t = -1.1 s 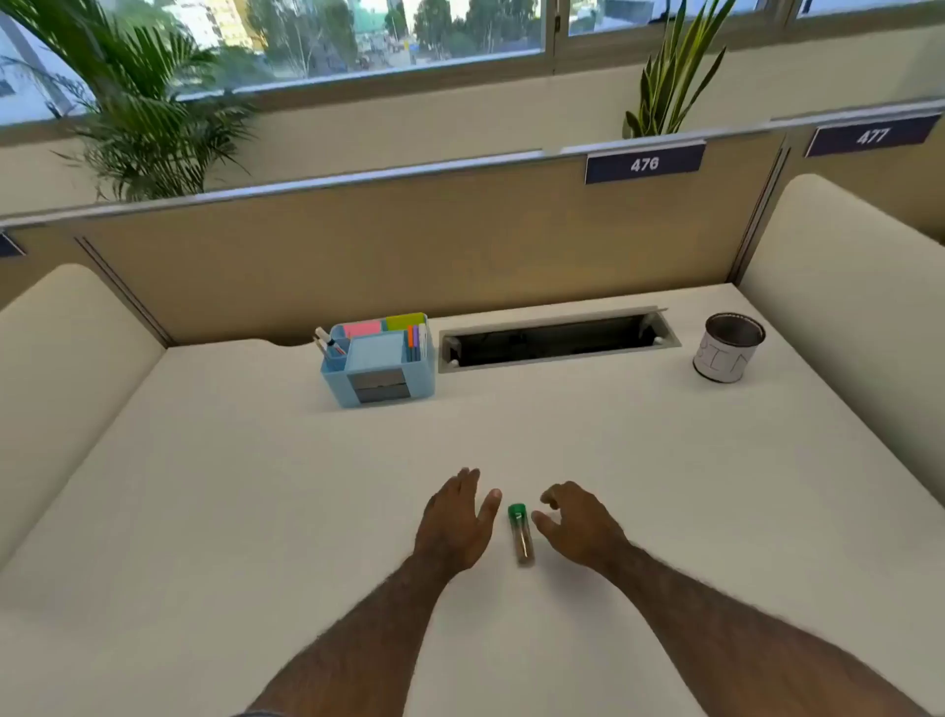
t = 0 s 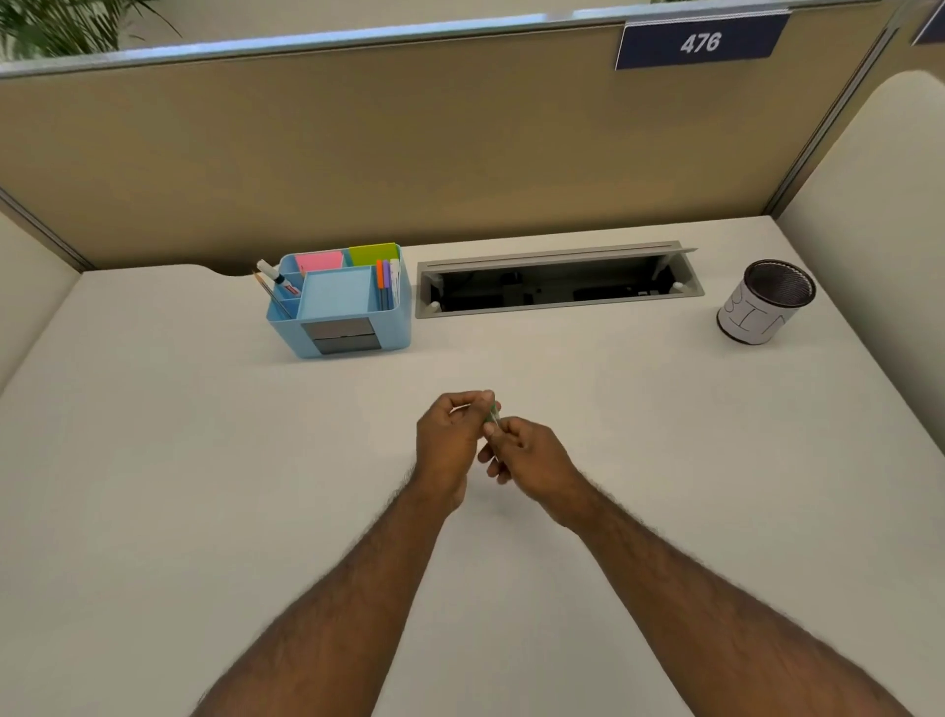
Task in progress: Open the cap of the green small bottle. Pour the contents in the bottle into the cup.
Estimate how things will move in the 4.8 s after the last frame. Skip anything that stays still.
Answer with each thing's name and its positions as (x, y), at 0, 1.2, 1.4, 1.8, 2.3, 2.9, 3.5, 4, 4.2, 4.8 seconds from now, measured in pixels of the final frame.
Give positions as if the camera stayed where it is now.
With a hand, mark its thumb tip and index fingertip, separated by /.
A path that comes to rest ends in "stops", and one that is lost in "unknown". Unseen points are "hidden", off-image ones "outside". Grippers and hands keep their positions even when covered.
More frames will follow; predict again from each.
small clear bottle: (496, 424) (528, 388) (576, 352) (767, 270) (781, 277) (795, 285) (806, 256) (820, 283) (831, 270) (610, 366)
green bottle cap: (492, 412) (466, 399) (463, 415) (470, 411) (472, 412) (473, 412) (476, 414) (477, 418) (479, 418) (503, 409)
left hand: (490, 397)/(486, 402) (462, 380)/(471, 394) (460, 399)/(468, 408) (465, 398)/(476, 403) (468, 398)/(476, 405) (470, 397)/(477, 406) (474, 398)/(483, 403) (475, 403)/(484, 409) (478, 403)/(485, 409) (501, 395)/(510, 401)
right hand: (487, 423)/(481, 443) (523, 402)/(526, 378) (570, 365)/(579, 339) (758, 282)/(803, 255) (808, 275)/(828, 259) (802, 275)/(807, 276) (804, 245)/(788, 270) (822, 290)/(815, 285) (840, 268)/(844, 275) (609, 370)/(597, 368)

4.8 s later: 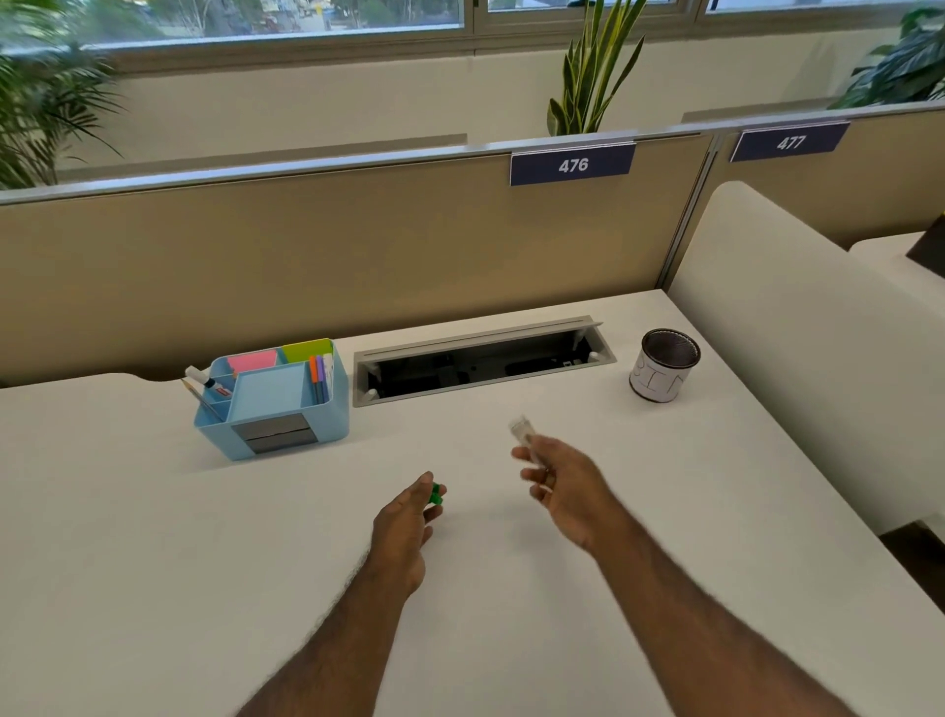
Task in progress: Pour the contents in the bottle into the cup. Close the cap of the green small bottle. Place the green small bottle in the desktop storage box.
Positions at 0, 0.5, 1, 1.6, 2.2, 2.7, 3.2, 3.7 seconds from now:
small clear bottle: (529, 441) (462, 516) (468, 513) (453, 510) (414, 506) (328, 445) (251, 391) (254, 392)
green bottle cap: (436, 494) (436, 496) (444, 496) (444, 499) (412, 488) (321, 392) (277, 384) (277, 385)
left hand: (433, 480)/(442, 484) (433, 486)/(440, 485) (438, 483)/(446, 484) (441, 488)/(449, 482) (400, 480)/(398, 472) (260, 435)/(222, 407) (257, 439)/(229, 415) (260, 440)/(227, 404)
right hand: (529, 445)/(519, 444) (457, 519)/(457, 505) (453, 514)/(457, 495) (453, 512)/(444, 512) (407, 513)/(418, 508) (309, 407)/(316, 387) (266, 392)/(269, 378) (272, 395)/(292, 362)

